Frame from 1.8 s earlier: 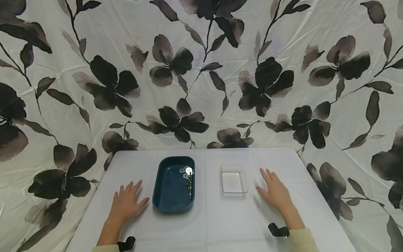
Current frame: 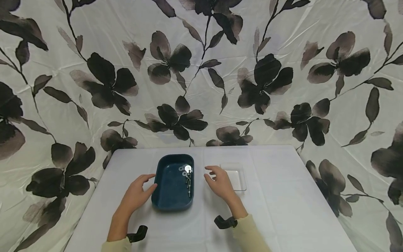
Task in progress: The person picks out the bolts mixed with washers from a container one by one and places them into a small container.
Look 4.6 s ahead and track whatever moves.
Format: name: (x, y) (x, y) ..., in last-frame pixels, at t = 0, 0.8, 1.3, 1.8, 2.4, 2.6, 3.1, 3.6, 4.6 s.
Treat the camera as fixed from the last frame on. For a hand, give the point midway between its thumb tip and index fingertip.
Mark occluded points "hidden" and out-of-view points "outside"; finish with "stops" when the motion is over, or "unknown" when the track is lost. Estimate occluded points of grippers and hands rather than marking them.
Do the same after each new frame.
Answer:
small metal bolt: hidden hidden hidden hidden (187, 178) (187, 178) (187, 178) (188, 178) (184, 169)
left hand: (151, 179) (162, 175) (168, 173) (179, 171) (182, 174) (182, 175) (183, 176) (183, 178) (177, 169)
right hand: (199, 170) (189, 176) (187, 179) stops

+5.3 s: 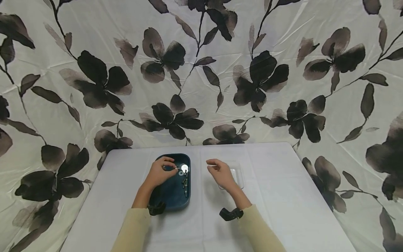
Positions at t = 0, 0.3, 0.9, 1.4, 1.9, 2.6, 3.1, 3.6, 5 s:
small metal bolt: (179, 169) (179, 171) (182, 174) (186, 172) (198, 165) (215, 164) (228, 167) (232, 169) (228, 173)
left hand: (172, 168) (173, 170) (175, 173) (180, 170) (192, 164) (208, 164) (220, 166) (226, 169) (215, 168)
right hand: (202, 163) (217, 157) (234, 162) (232, 167) stops

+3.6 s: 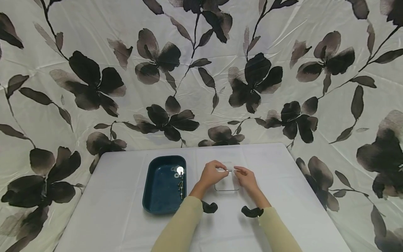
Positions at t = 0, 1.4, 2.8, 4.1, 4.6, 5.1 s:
left hand: (221, 170) (210, 170) (173, 167) (176, 173) stops
right hand: (228, 168) (229, 169) (197, 160) (178, 179) stops

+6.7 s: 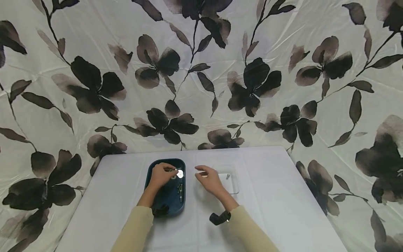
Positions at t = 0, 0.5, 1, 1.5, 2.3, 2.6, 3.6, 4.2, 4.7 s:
small metal bolt: (177, 169) (176, 171) (175, 174) (178, 173) (199, 170) (208, 171) (226, 173) (228, 175) (226, 193)
left hand: (171, 169) (169, 171) (168, 173) (170, 172) (192, 171) (200, 171) (218, 173) stops
right hand: (190, 169) (219, 160) (231, 166) (228, 170) stops

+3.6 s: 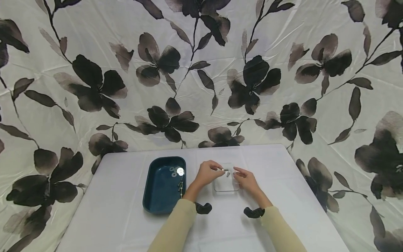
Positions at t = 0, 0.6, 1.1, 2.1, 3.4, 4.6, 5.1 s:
small metal bolt: (226, 170) (228, 173) (225, 190) stops
left hand: (218, 170) (220, 172) (219, 173) (189, 167) (159, 175) (171, 168) (176, 176)
right hand: (228, 171) (228, 171) (227, 171) (226, 170) (181, 171) (177, 179) (178, 179)

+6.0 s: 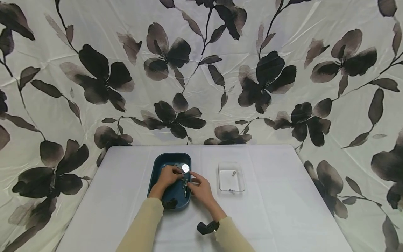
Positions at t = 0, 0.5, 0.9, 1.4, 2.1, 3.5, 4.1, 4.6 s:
small metal bolt: (184, 177) (185, 176) (185, 172) (186, 167) (184, 165) (182, 172) (193, 166) (212, 164)
left hand: (178, 173) (179, 173) (178, 170) (178, 166) (177, 164) (175, 172) (185, 165) (204, 163)
right hand: (183, 176) (184, 176) (184, 176) (184, 177) (186, 176) (234, 167) (234, 171) (234, 171)

